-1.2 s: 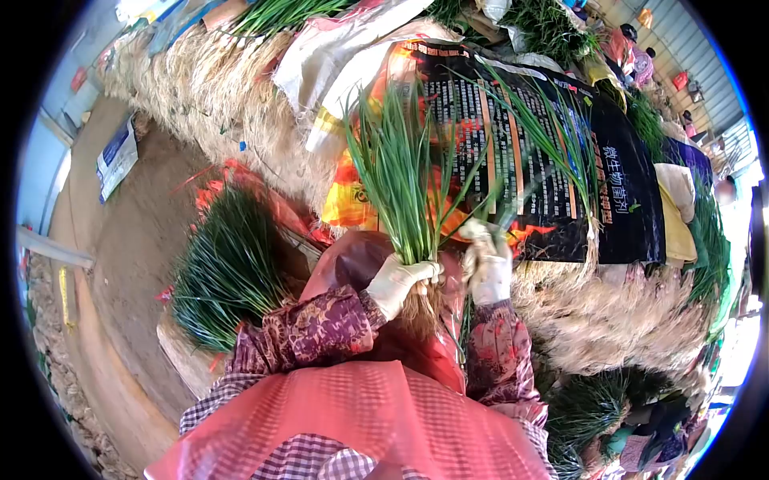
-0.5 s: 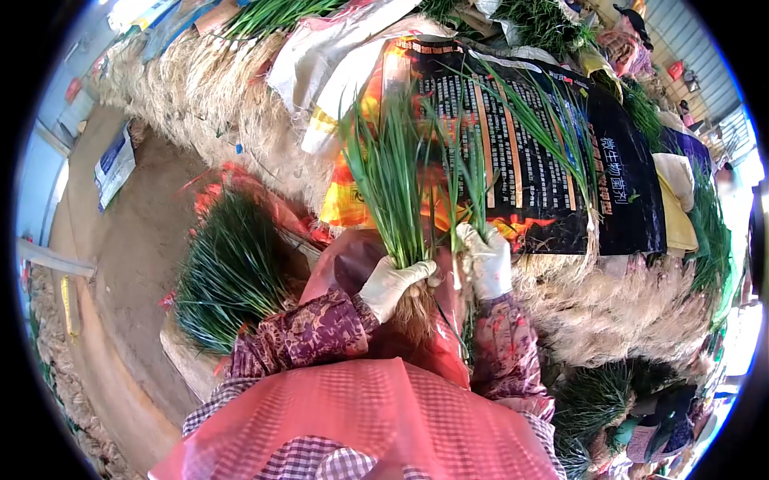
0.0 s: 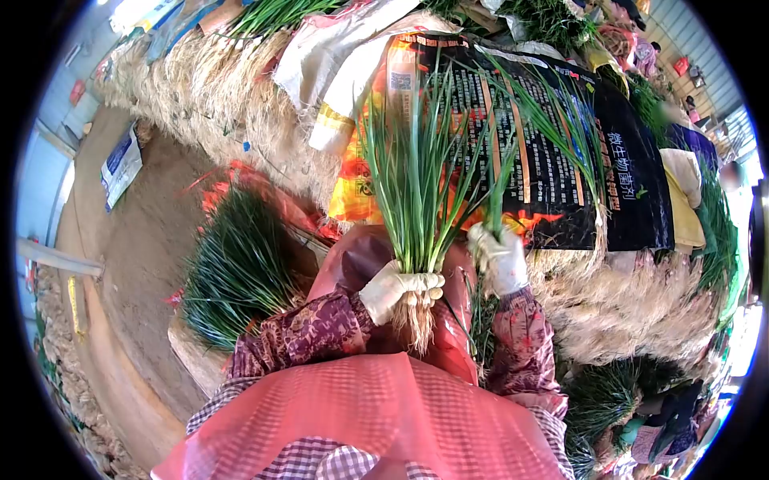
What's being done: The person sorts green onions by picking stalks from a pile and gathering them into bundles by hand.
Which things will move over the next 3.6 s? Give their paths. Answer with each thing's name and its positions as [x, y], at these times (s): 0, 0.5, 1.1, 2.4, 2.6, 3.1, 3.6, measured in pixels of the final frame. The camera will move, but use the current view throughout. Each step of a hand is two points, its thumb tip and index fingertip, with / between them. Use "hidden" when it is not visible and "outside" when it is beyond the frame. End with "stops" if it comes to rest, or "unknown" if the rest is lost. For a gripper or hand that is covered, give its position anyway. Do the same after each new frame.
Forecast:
bundle of green onions: [417, 216] [410, 206] [470, 208] [451, 200] [457, 202] [470, 200] [475, 201]
stripped green onion leaves: [495, 206] [513, 335] hidden hidden hidden hidden hidden
long-leaved green onion stalk: [567, 150] [567, 150] [567, 150] [468, 218] hidden hidden hidden
thin green onion stalk: [595, 162] [595, 162] [595, 162] [595, 162] [595, 162] [606, 180] [498, 204]
left hand: [436, 276]/[440, 274] [425, 269]/[431, 252] [488, 270]/[491, 264] [478, 265]/[481, 265] [478, 264]/[478, 265] [482, 275]/[486, 263] [479, 282]/[481, 282]
right hand: [476, 226]/[476, 231] [530, 310]/[538, 310] [499, 232]/[499, 233] [484, 258]/[477, 238] [492, 257]/[488, 247] [605, 203]/[606, 203] [489, 250]/[489, 248]

